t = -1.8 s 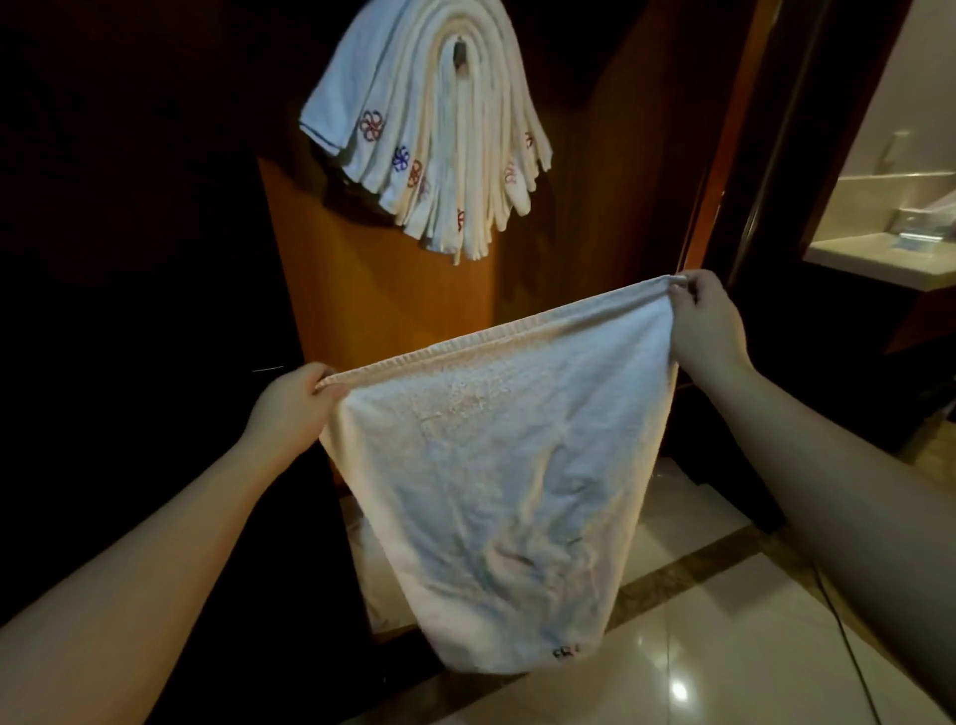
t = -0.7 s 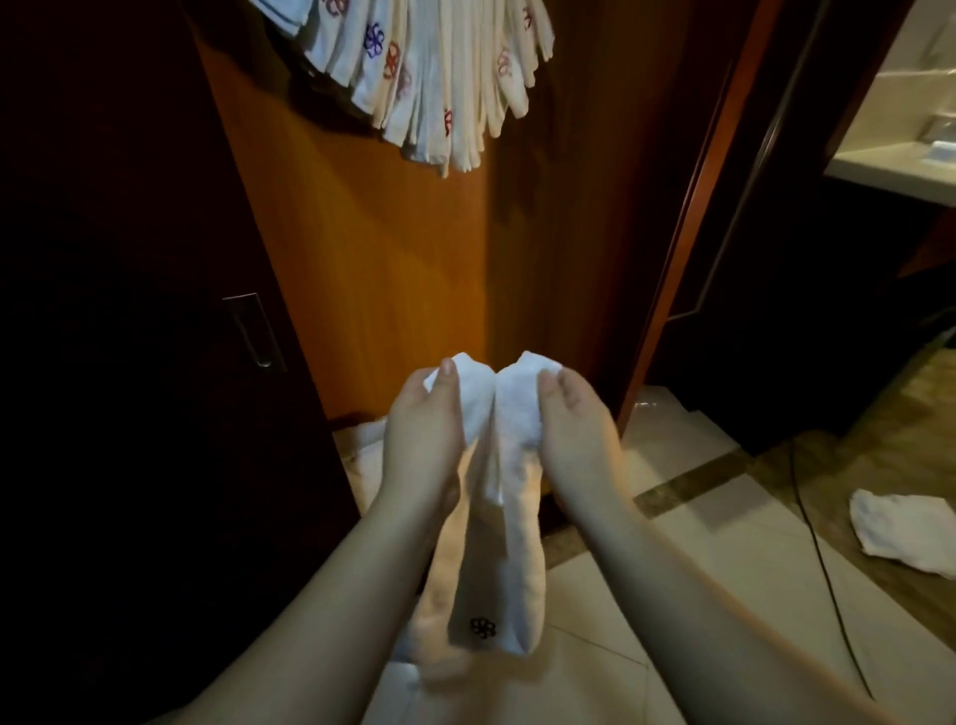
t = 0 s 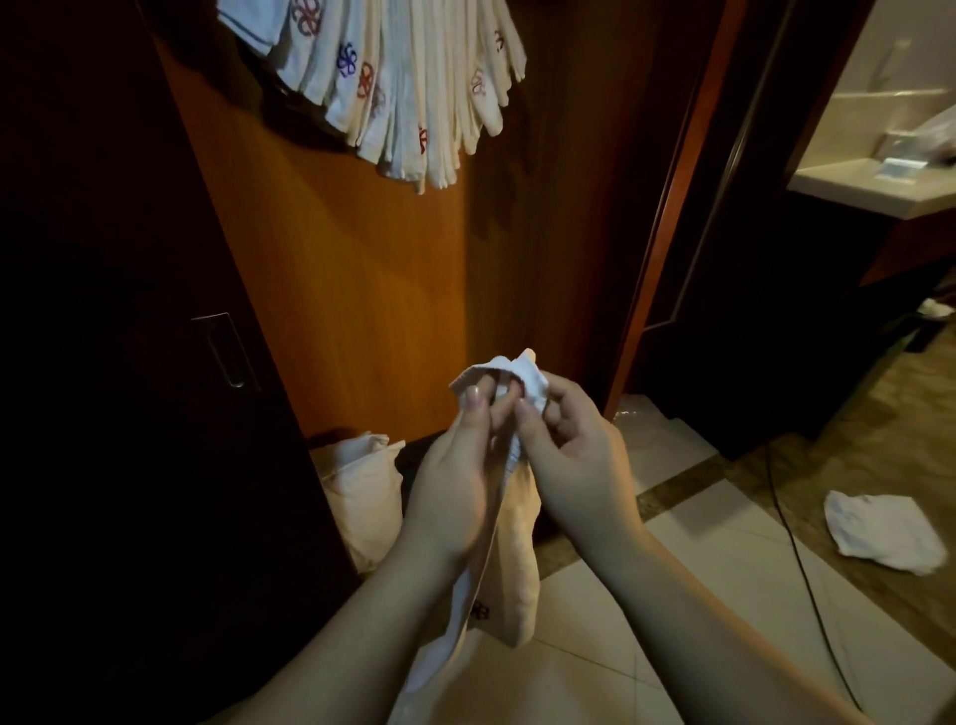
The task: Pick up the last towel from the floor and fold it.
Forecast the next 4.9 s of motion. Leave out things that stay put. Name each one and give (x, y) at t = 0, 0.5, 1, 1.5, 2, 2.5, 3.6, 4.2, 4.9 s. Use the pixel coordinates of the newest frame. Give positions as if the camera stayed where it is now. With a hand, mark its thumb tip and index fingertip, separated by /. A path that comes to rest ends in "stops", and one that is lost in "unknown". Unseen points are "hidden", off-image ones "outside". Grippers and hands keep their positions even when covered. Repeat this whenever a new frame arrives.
white towel with red flower: (508, 531) (521, 496) (540, 471) (582, 427) (599, 461) (586, 434) (508, 427) (517, 494) (493, 469)
left hand: (486, 394)/(527, 380) (481, 428)/(486, 406) (404, 361)/(405, 362) (414, 319)/(423, 335) (648, 413)/(555, 315) (471, 348)/(476, 352) (394, 216)/(418, 215) (449, 355)/(456, 358) (472, 409)/(490, 407)
right hand: (517, 403)/(512, 371) (559, 349)/(544, 339) (627, 326)/(607, 322) (652, 296)/(640, 286) (617, 247)/(599, 242) (661, 240)/(646, 229) (641, 261)/(590, 260) (568, 341)/(548, 352) (508, 407)/(485, 398)

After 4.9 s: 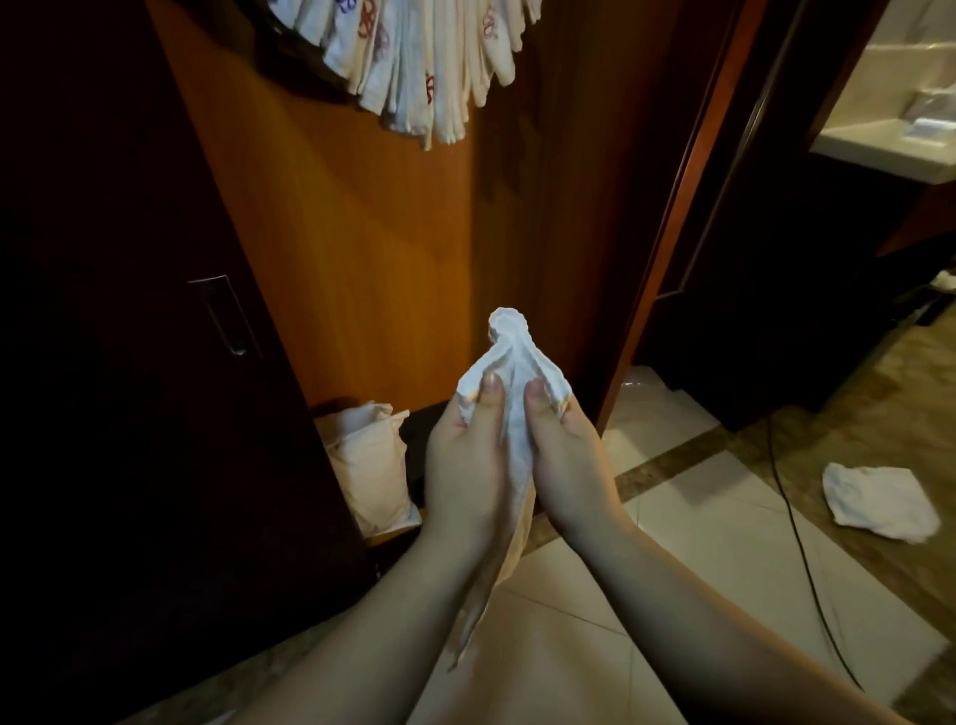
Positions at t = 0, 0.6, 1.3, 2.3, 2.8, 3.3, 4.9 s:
white towel with red flower: (514, 441) (524, 465) (533, 459) (535, 391) (513, 399) (567, 373) (649, 86)
left hand: (494, 378)/(509, 376) (497, 378)/(529, 377) (526, 322)/(517, 300) (544, 229)/(535, 243) (488, 188)/(482, 207) (441, 178)/(509, 232) (457, 304)/(478, 299)
right hand: (531, 376)/(505, 367) (526, 383)/(470, 391) (580, 278)/(530, 307) (581, 299)/(519, 335) (540, 424)/(513, 411) (627, 275)/(546, 306) outside/(714, 25)

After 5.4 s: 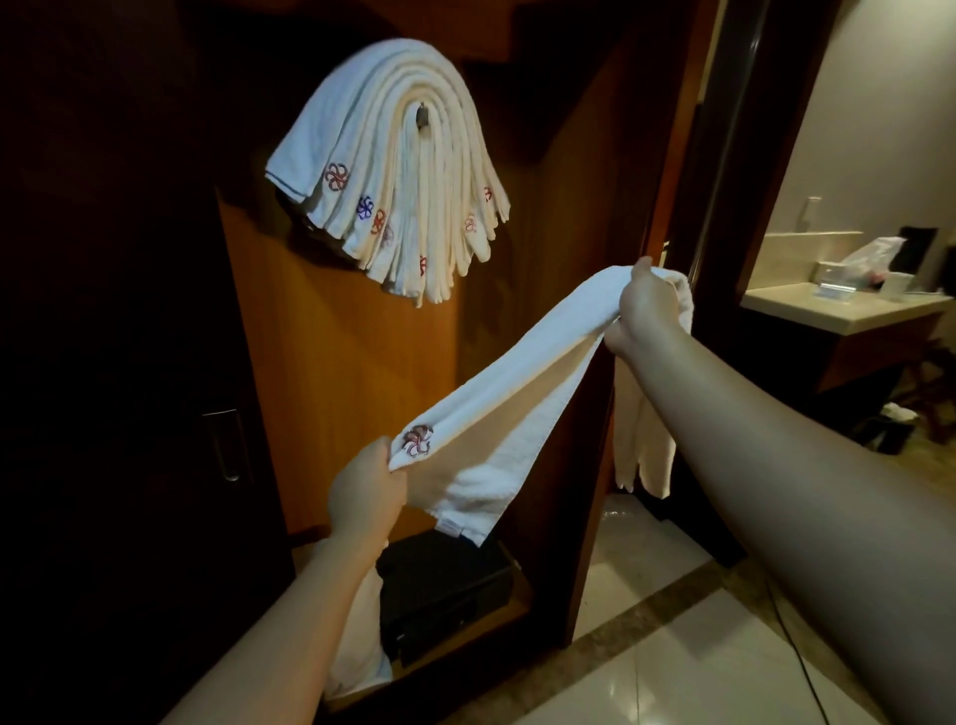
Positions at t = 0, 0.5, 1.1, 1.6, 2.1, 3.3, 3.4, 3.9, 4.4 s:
white towel with red flower: (575, 321) (555, 305) (559, 335) (542, 318) (522, 287) (422, 177) (415, 166) (443, 51) (426, 15)
left hand: (389, 470)/(400, 469) (362, 398)/(352, 381) (329, 427)/(343, 414) (311, 463)/(345, 463) (399, 514)/(405, 503) (329, 210)/(353, 234) (332, 197)/(347, 204) (348, 30)/(348, 51) outside/(340, 7)

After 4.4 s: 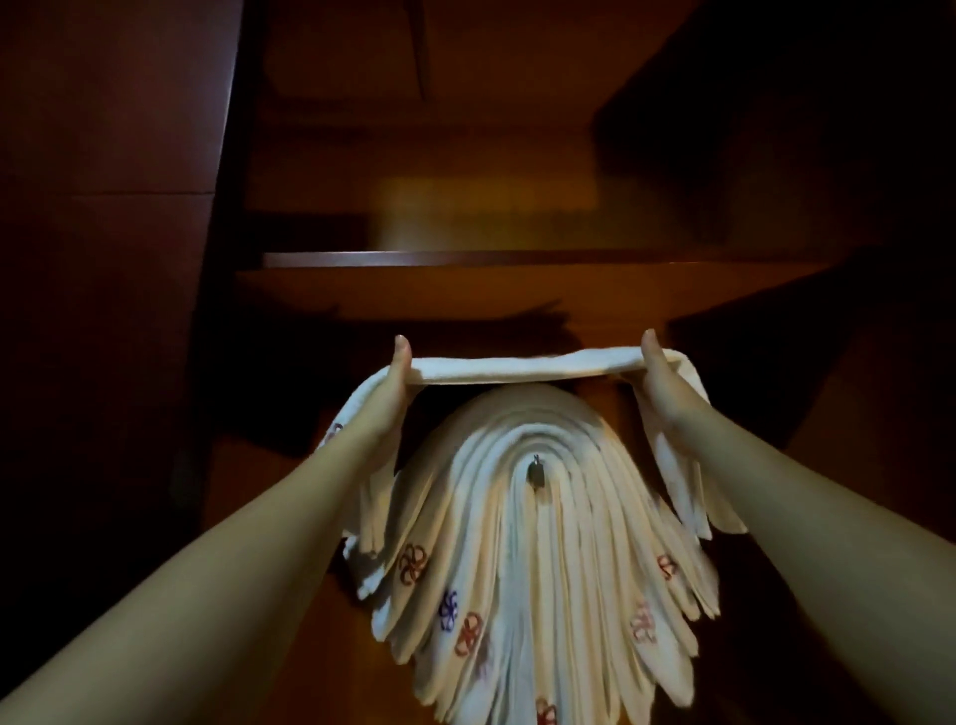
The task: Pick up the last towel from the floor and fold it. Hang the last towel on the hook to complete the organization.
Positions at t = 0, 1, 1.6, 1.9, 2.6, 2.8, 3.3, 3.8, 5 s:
white towel with red flower: (526, 365) (517, 385) (522, 387) (522, 387) hidden hidden hidden hidden hidden
left hand: (409, 332)/(436, 370) (386, 439)/(435, 459) (319, 620)/(323, 642) outside unknown
right hand: (643, 325)/(636, 359) (647, 468)/(630, 483) (683, 621)/(688, 653) outside unknown

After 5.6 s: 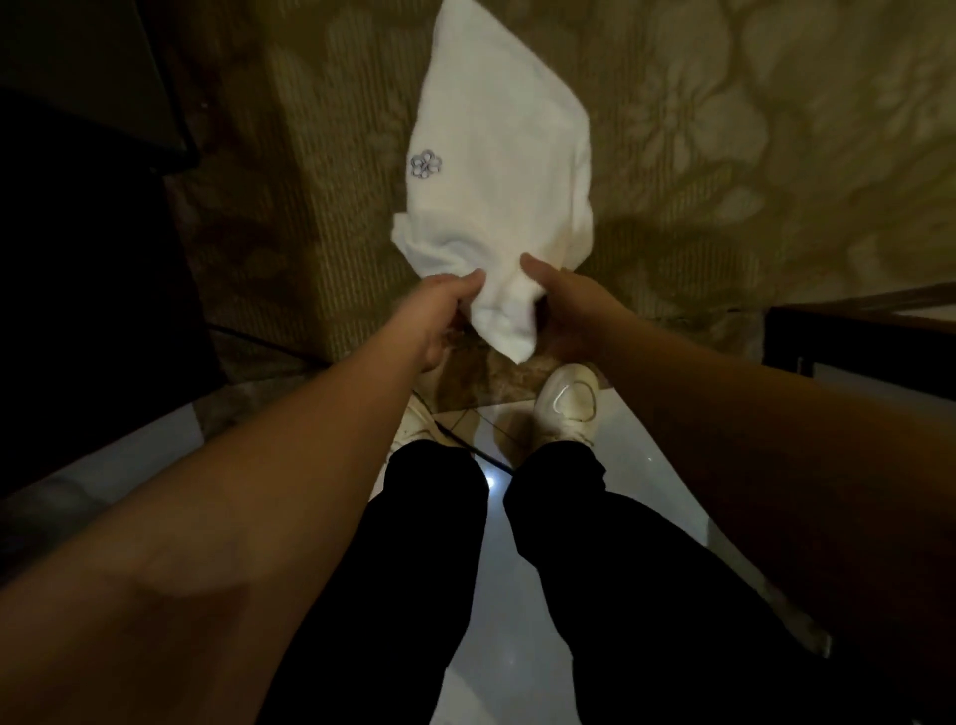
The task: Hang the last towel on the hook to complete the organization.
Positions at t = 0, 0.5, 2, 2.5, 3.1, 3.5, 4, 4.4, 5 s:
white towel with blue flower: (496, 176) (617, 293) hidden hidden hidden hidden hidden hidden hidden
right hand: (529, 269)/(506, 296) (856, 98)/(718, 124) unknown

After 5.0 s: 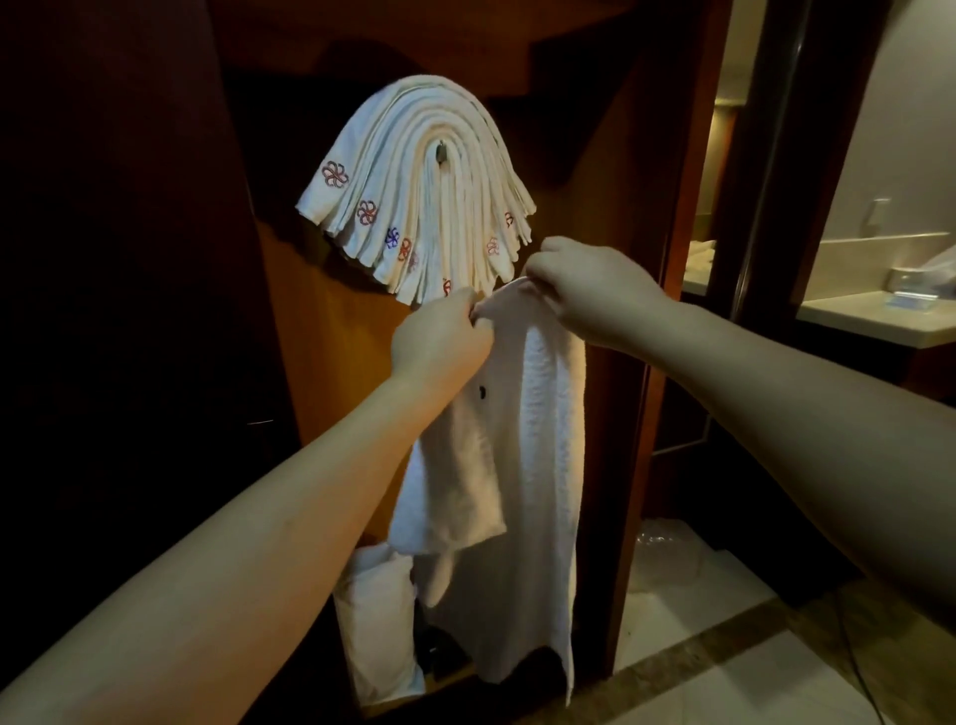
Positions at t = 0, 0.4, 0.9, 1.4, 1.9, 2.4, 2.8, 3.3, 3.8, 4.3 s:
white towel with blue flower: (505, 478) (515, 509) (489, 510) (454, 537) (498, 611) (490, 596) (474, 587) (476, 600) (502, 566) (562, 537)
left hand: (475, 317)/(474, 327) (377, 366)/(389, 373) (350, 343)/(359, 352) (368, 388)/(388, 398) (466, 457)/(494, 455) (471, 456)/(510, 464) (483, 464)/(508, 460) (447, 435)/(470, 458) (409, 416)/(438, 423) (452, 404)/(475, 411)
right hand: (518, 274)/(520, 278) (606, 290)/(622, 289) (639, 360)/(640, 357) (569, 431)/(561, 445) (496, 465)/(478, 458) (487, 451)/(488, 451) (474, 446)/(476, 449) (514, 558)/(532, 554) (588, 433)/(596, 430) (631, 385)/(628, 388)

